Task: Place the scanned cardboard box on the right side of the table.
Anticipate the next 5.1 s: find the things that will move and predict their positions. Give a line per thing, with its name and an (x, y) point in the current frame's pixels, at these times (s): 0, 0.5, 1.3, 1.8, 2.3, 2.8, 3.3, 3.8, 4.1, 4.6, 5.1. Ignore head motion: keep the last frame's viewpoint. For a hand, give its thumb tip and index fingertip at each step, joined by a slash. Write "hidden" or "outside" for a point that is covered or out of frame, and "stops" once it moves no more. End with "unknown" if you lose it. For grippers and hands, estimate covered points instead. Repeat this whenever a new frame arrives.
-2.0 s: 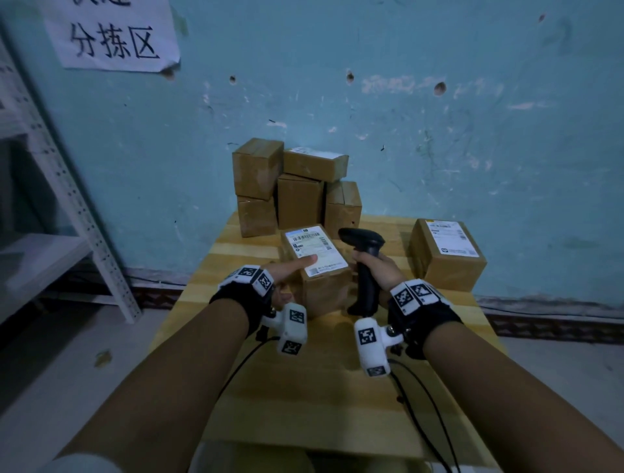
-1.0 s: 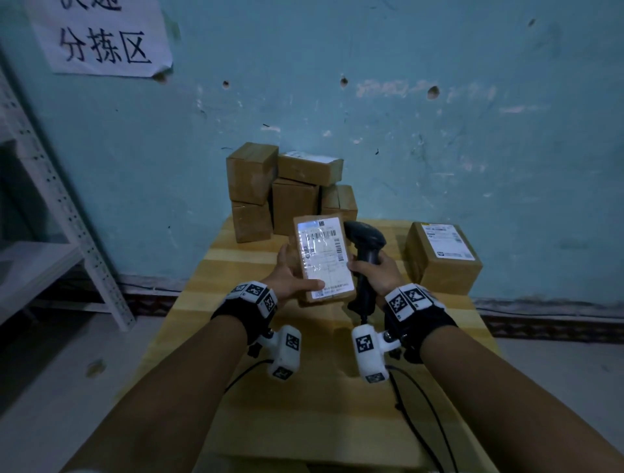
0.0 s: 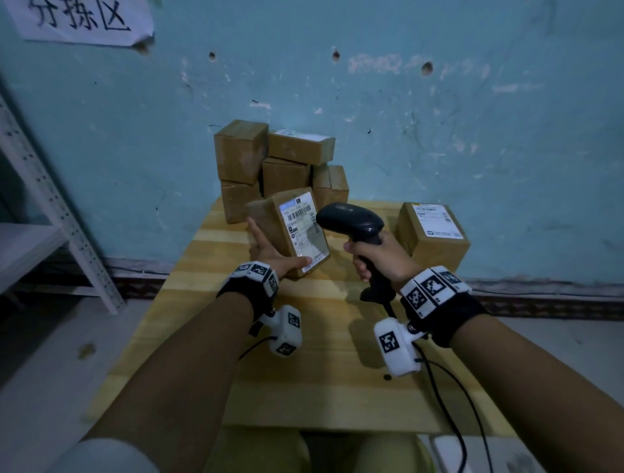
black handheld barcode scanner: (366, 244) (365, 248) (381, 249) (383, 252) (383, 255) (382, 253) (396, 253) (397, 255) (404, 250) (463, 257) (545, 301)
cardboard box with large blue-marked label: (289, 232) (289, 230) (288, 231) (287, 230) (287, 229) (288, 229) (287, 229) (287, 229) (307, 221) (403, 248) (472, 290)
left hand: (306, 263)/(243, 222) (308, 261)/(242, 221) (308, 260)/(242, 223) (307, 261)/(242, 221) (308, 261)/(241, 221) (308, 261)/(242, 221) (307, 261)/(241, 221) (307, 260)/(240, 222) (319, 239)/(265, 215) (408, 238)/(384, 257) (487, 280)/(451, 298)
right hand: (344, 247)/(351, 254) (344, 251)/(353, 260) (360, 254)/(369, 259) (361, 255)/(372, 264) (360, 260)/(373, 270) (359, 256)/(363, 265) (371, 254)/(380, 264) (372, 256)/(376, 263) (381, 246)/(377, 245) (440, 246)/(436, 238) (518, 288)/(516, 282)

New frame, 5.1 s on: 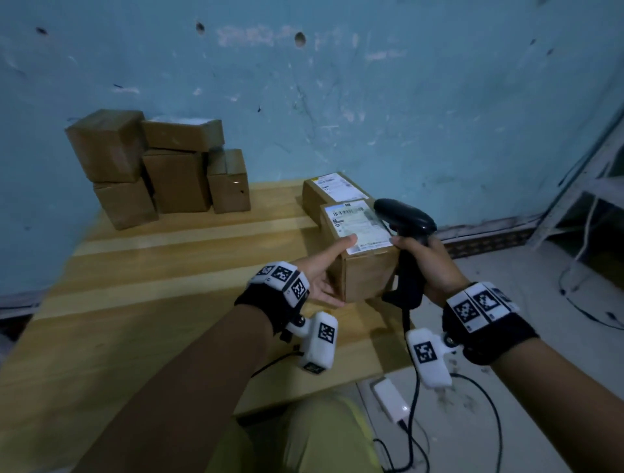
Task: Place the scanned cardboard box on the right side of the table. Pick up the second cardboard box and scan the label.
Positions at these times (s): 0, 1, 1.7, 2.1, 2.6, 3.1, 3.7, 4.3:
black handheld barcode scanner: (409, 246) (417, 259) (397, 198) (392, 206) (403, 212) (408, 226) (441, 235) (272, 209)
cardboard box with large blue-marked label: (358, 249) (365, 259) stops
left hand: (362, 237)/(346, 260) (359, 238)/(346, 269) (312, 187)/(308, 205) (318, 184)/(319, 202) (333, 214)/(327, 219) (346, 245)/(347, 235) (325, 249)/(296, 240) (178, 237)/(184, 232)
right hand: (389, 239)/(386, 234) (400, 250)/(391, 246) (381, 198)/(380, 196) (379, 207)/(375, 202) (386, 212)/(384, 208) (396, 222)/(393, 222) (419, 227)/(418, 229) (248, 206)/(254, 212)

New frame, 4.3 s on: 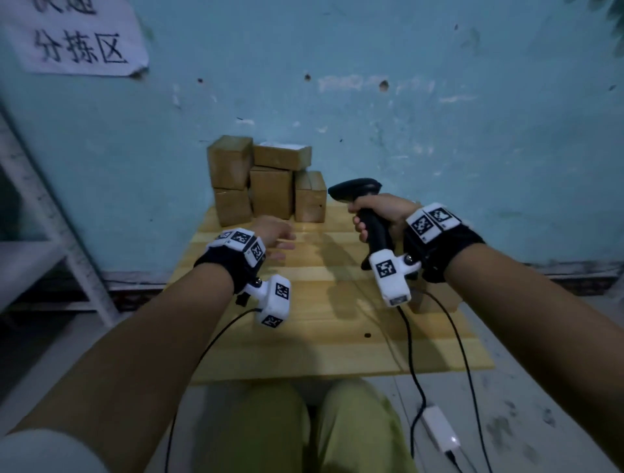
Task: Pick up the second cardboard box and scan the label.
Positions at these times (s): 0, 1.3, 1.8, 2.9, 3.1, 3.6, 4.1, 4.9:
black handheld barcode scanner: (369, 215) (346, 249) (346, 247) (341, 223) (332, 231) (332, 232) (326, 225) (311, 231)
small flat cardboard box with label: (283, 156) (285, 157) (294, 165) (301, 210) (292, 216) (272, 216) (263, 231) (260, 233)
left hand: (290, 230)/(294, 228) (294, 173)/(295, 145) (294, 185)/(295, 159) (271, 233)/(254, 202) (291, 233)/(272, 221) (277, 248)/(258, 235) (276, 258)/(246, 254) (274, 255)/(243, 255)
right hand: (348, 211)/(355, 215) (332, 249)/(332, 252) (333, 247)/(334, 248) (314, 213)/(320, 221) (306, 222)/(314, 231) (315, 212)/(319, 225) (306, 213)/(309, 225) (290, 227)/(297, 235)

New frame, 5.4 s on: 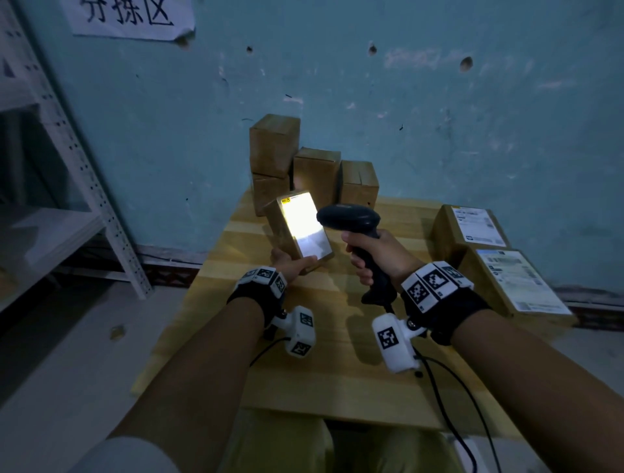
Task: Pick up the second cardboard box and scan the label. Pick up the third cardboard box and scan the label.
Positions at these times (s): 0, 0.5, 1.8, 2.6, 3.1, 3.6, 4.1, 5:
black handheld barcode scanner: (365, 244) (370, 243) (454, 265) (383, 263) (385, 263) (387, 265) (383, 261) (386, 266)
small flat cardboard box with label: (298, 230) (299, 230) (414, 270) (430, 267) stops
taped cardboard box with yellow-marked label: (359, 183) (359, 183) (359, 183) (359, 183) (359, 183) (364, 185) (367, 185) (315, 239)
left hand: (314, 257)/(277, 254) (319, 250)/(284, 254) (419, 272)/(406, 286) (328, 231)/(332, 236) (373, 196)/(378, 176) (374, 198)/(373, 181) (377, 183)/(378, 173) (298, 231)/(292, 223)
right hand: (340, 235)/(350, 250) (344, 233)/(349, 243) (431, 234)/(430, 254) (367, 243)/(378, 250) (369, 245)/(368, 255) (365, 246)/(370, 253) (365, 242)/(365, 254) (372, 250)/(391, 259)

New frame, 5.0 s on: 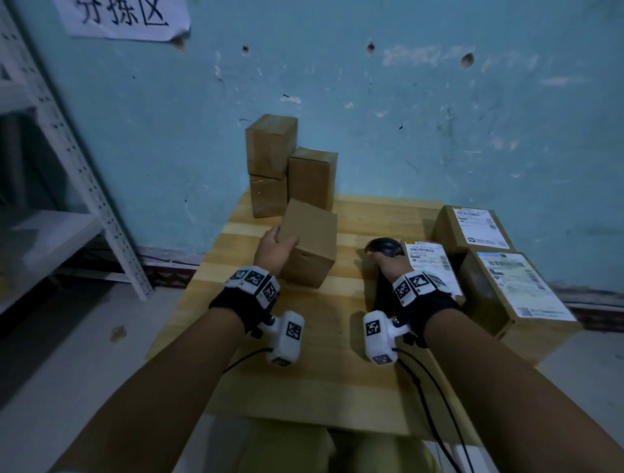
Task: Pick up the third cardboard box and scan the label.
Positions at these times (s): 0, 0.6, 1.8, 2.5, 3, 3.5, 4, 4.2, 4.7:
taped cardboard box with yellow-marked label: (308, 243) (293, 243) (311, 228) (316, 222) (314, 230) (311, 222) (309, 261) (313, 264) (318, 254)
left hand: (293, 234)/(288, 225) (267, 234)/(284, 244) (301, 253)/(297, 239) (288, 229)/(305, 231) (309, 258)/(281, 205) (284, 240)/(290, 228) (300, 247)/(279, 218) (351, 248)/(321, 202) (336, 251)/(309, 210)

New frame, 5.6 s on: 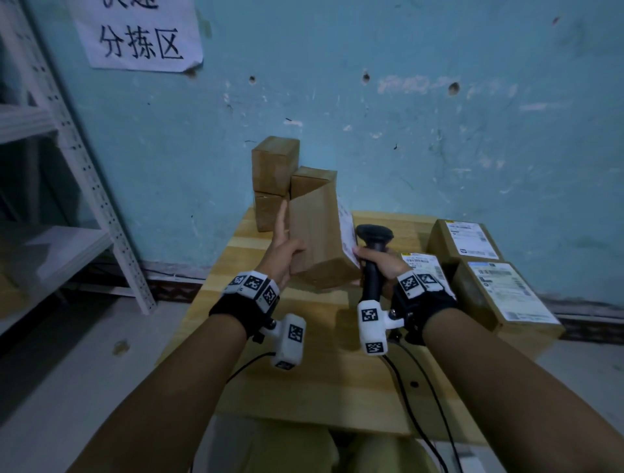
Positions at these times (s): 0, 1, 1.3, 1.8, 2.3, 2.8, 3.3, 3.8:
black handheld barcode scanner: (373, 258) (371, 251) (368, 251) (362, 243) (374, 255) stops
taped cardboard box with yellow-marked label: (323, 236) (321, 244) (314, 250) (296, 244) (293, 243) (289, 239) stops
left hand: (304, 243)/(288, 205) (323, 274)/(286, 223) (313, 281)/(274, 234) (312, 267)/(261, 247) (308, 268)/(263, 255) (303, 263)/(262, 258) (306, 263)/(262, 259) (313, 260)/(277, 260)
right hand: (349, 253)/(353, 257) (350, 255)/(357, 239) (348, 256)/(352, 242) (342, 244)/(342, 236) (348, 252)/(355, 258) stops

